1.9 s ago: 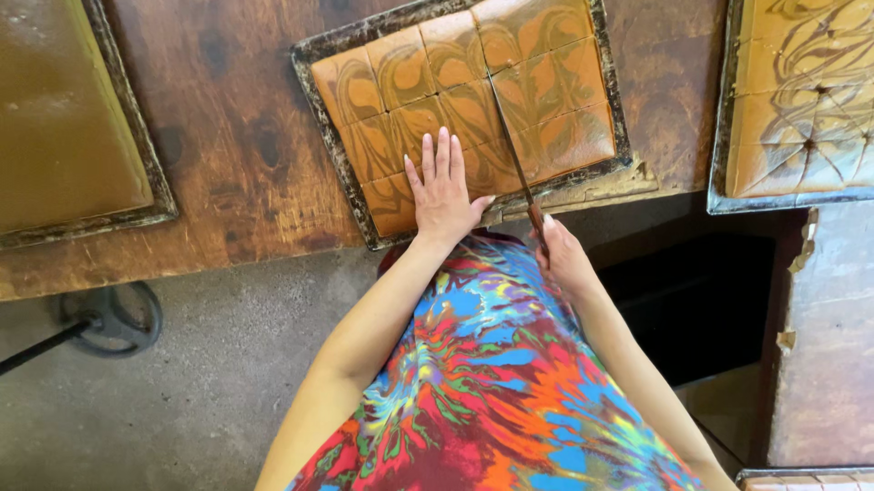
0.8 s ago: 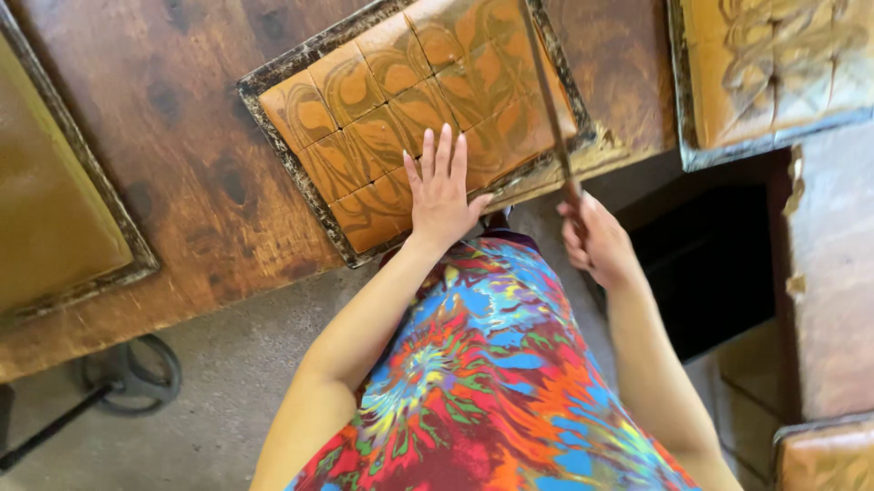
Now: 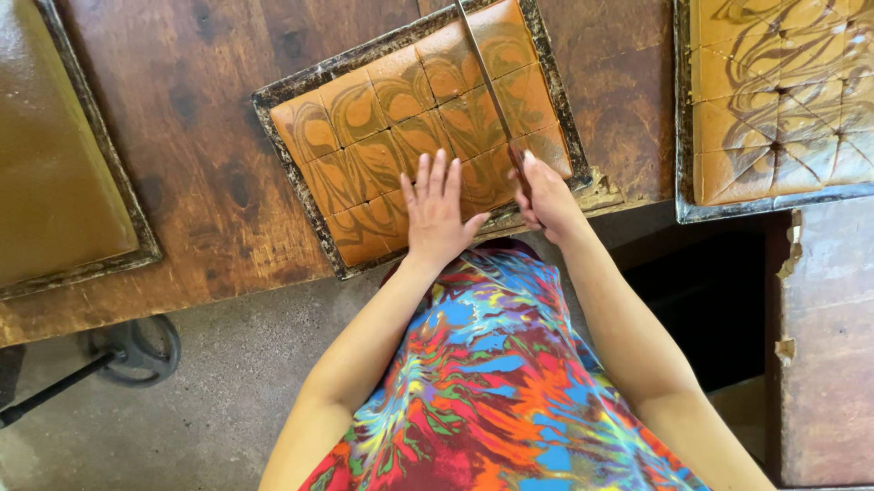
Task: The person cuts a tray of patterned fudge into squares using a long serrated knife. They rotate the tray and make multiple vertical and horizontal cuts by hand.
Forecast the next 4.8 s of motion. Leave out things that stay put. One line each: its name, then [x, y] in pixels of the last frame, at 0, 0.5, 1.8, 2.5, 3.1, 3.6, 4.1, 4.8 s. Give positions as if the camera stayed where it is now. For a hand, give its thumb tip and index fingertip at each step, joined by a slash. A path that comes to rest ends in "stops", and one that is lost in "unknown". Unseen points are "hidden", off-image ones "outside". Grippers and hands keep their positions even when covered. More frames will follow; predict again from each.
long serrated knife with wooden handle: [496, 105] [499, 104] [547, 268] [590, 45] [544, 128] [460, 269] [455, 278] [469, 294]
metal tray of swirl-patterned fudge: [422, 131] [422, 131] [422, 131] [417, 125] [372, 158] [323, 195] [323, 195] [334, 175]
left hand: [485, 218]/[453, 159] [505, 206]/[485, 135] [498, 200]/[477, 136] [409, 232]/[397, 188] [374, 273]/[349, 240] [401, 286]/[389, 258] [417, 298]/[408, 275] [417, 241]/[429, 259]
right hand: [530, 157]/[513, 177] [535, 171]/[517, 192] [582, 341]/[566, 339] [575, 84]/[590, 85] [530, 184]/[543, 189] [497, 337]/[484, 342] [502, 339]/[485, 351] [506, 344]/[499, 356]

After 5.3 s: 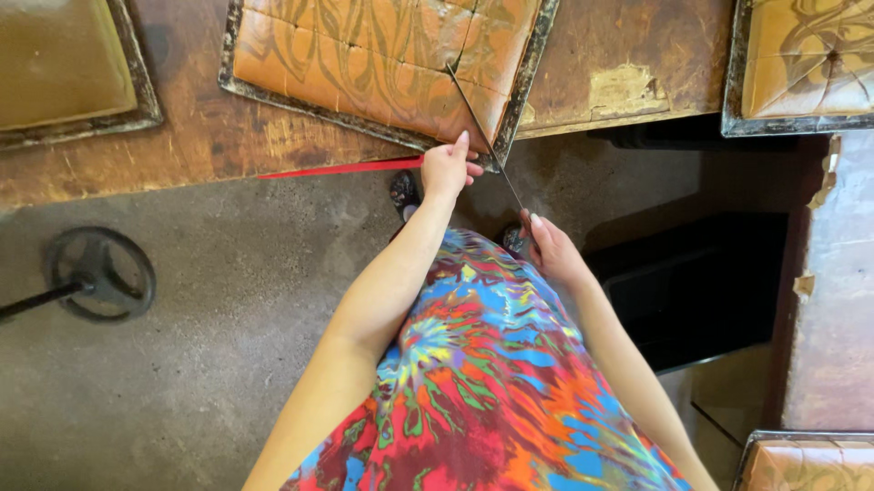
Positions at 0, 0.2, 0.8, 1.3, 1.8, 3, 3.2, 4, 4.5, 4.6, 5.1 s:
long serrated knife with wooden handle: [497, 161] [506, 183] [495, 156] [520, 204] [598, 235] [567, 356] [595, 302] [516, 199] [522, 191] [521, 189] [527, 205]
metal tray of swirl-patterned fudge: [391, 40] [386, 33] [385, 36] [375, 33] [388, 2] [395, 19] [393, 41] [424, 47] [426, 53] [424, 53] [434, 51]
left hand: [467, 131]/[475, 154] [465, 131]/[471, 153] [461, 127]/[470, 150] [456, 121]/[465, 146] outside [294, 62]/[261, 85] [340, 146]/[332, 159] [475, 169]/[479, 182] [477, 175]/[478, 188] [478, 178]/[479, 189] [502, 145]/[502, 167]
right hand: [537, 223]/[525, 243] [547, 239]/[530, 254] [533, 233]/[525, 226] [573, 266]/[554, 277] [614, 304]/[596, 305] [557, 382]/[555, 376] [573, 353]/[571, 345] [545, 263]/[520, 272] [549, 259]/[526, 267] [550, 258]/[526, 266] [553, 264]/[531, 275]

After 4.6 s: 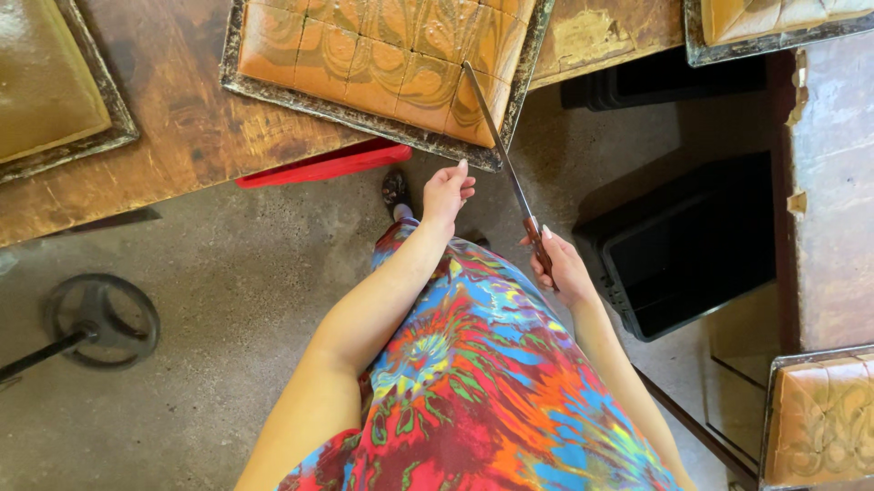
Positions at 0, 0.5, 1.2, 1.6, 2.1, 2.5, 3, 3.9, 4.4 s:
long serrated knife with wooden handle: [508, 166] [516, 182] [520, 189] [521, 198] [549, 274] [607, 283] [584, 180] [393, 137] [392, 133]
metal tray of swirl-patterned fudge: [388, 44] [396, 39] [385, 38] [380, 33] [377, 58] [360, 35] [333, 73] [351, 82] [351, 82]
left hand: [464, 164]/[467, 176] [482, 126]/[486, 149] [479, 131]/[485, 150] [480, 130]/[485, 150] [476, 140]/[480, 161] [454, 160]/[459, 171] [273, 174]/[275, 178] [385, 166]/[358, 126] [375, 159]/[348, 121]
right hand: [548, 232]/[525, 245] [553, 237]/[532, 253] [550, 225]/[532, 248] [554, 238]/[535, 260] [593, 326]/[568, 343] [611, 349]/[590, 351] [592, 258]/[606, 256] [462, 161]/[456, 186] [468, 160]/[465, 183]

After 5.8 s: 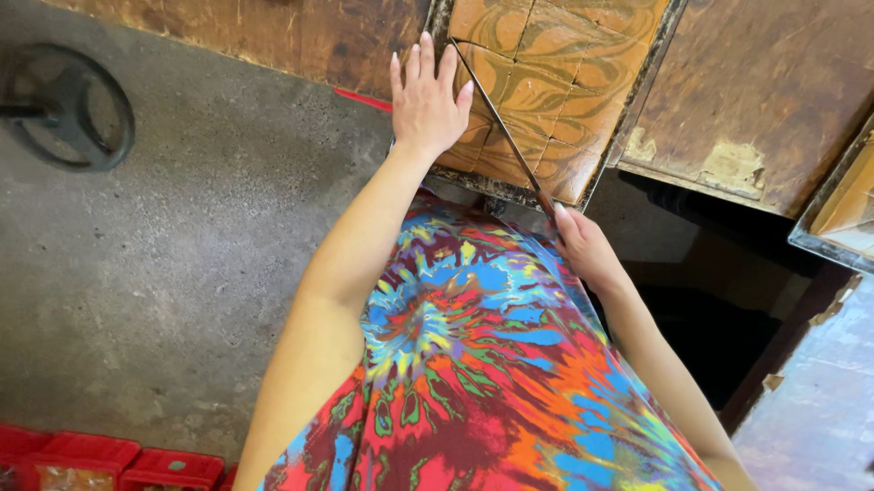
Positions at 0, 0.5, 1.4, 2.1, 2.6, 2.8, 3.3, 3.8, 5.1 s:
long serrated knife with wooden handle: [511, 142] [513, 153] [494, 128] [530, 234] [557, 161] [523, 95] [523, 74] [527, 90] [524, 104]
left hand: [468, 87]/[447, 45] [467, 84]/[445, 43] [515, 184]/[544, 153] [487, 173]/[519, 142] [496, 156]/[513, 102] [507, 140]/[509, 73] [512, 127]/[509, 60] [483, 100]/[466, 33] [481, 38]/outside
right hand: [557, 208]/[547, 230] [566, 236]/[555, 257] [548, 210]/[541, 229] [583, 309]/[568, 319] [610, 240]/[587, 255] [577, 171]/[559, 191] [582, 149]/[562, 171] [584, 159]/[568, 184] [573, 170]/[564, 192]

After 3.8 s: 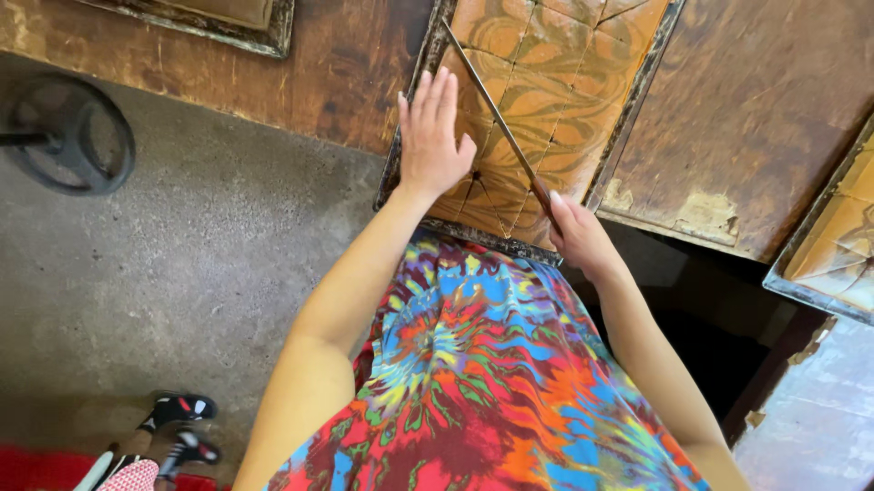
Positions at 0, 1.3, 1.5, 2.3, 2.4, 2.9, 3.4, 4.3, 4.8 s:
long serrated knife with wooden handle: [504, 128] [502, 140] [517, 168] [532, 204] [543, 230] [550, 263] [622, 241] [520, 69] [519, 60]
left hand: [463, 135]/[447, 74] [463, 78]/[436, 36] [463, 77]/[436, 34] [542, 219]/[549, 215] [538, 216]/[549, 213] [512, 203]/[535, 190] [539, 169]/[543, 132] [539, 126]/[516, 65] [534, 126]/[513, 68]
right hand: [556, 195]/[541, 217] [547, 203]/[539, 223] [566, 248]/[558, 269] [581, 288]/[571, 305] [586, 304]/[574, 322] [591, 327]/[577, 343] [651, 322]/[624, 329] [570, 144]/[550, 165] [570, 134]/[554, 158]

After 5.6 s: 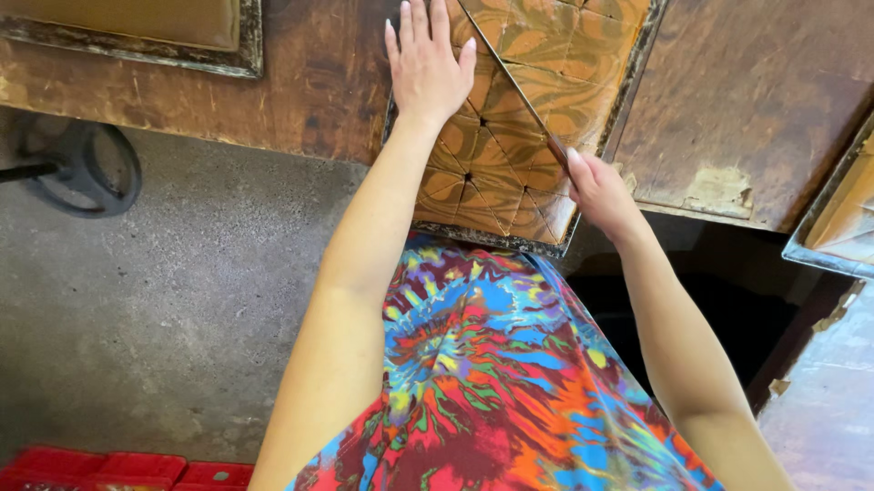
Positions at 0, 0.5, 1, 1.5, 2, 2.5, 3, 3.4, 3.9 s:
long serrated knife with wooden handle: [519, 91] [558, 174] [570, 194] [597, 246] [611, 200] [546, 12] outside outside outside
left hand: [470, 45]/outside [464, 42]/[433, 2] [516, 102]/[506, 39] [550, 207]/[567, 173] [542, 124]/[539, 91] outside outside stops
right hand: [571, 155]/[564, 181] [609, 237]/[597, 258] [620, 262]/[609, 282] [645, 309]/[632, 326] [657, 283]/[629, 298] [600, 74]/[585, 107] [570, 29]/[562, 65] [572, 44]/[565, 78] [586, 63]/[578, 98]

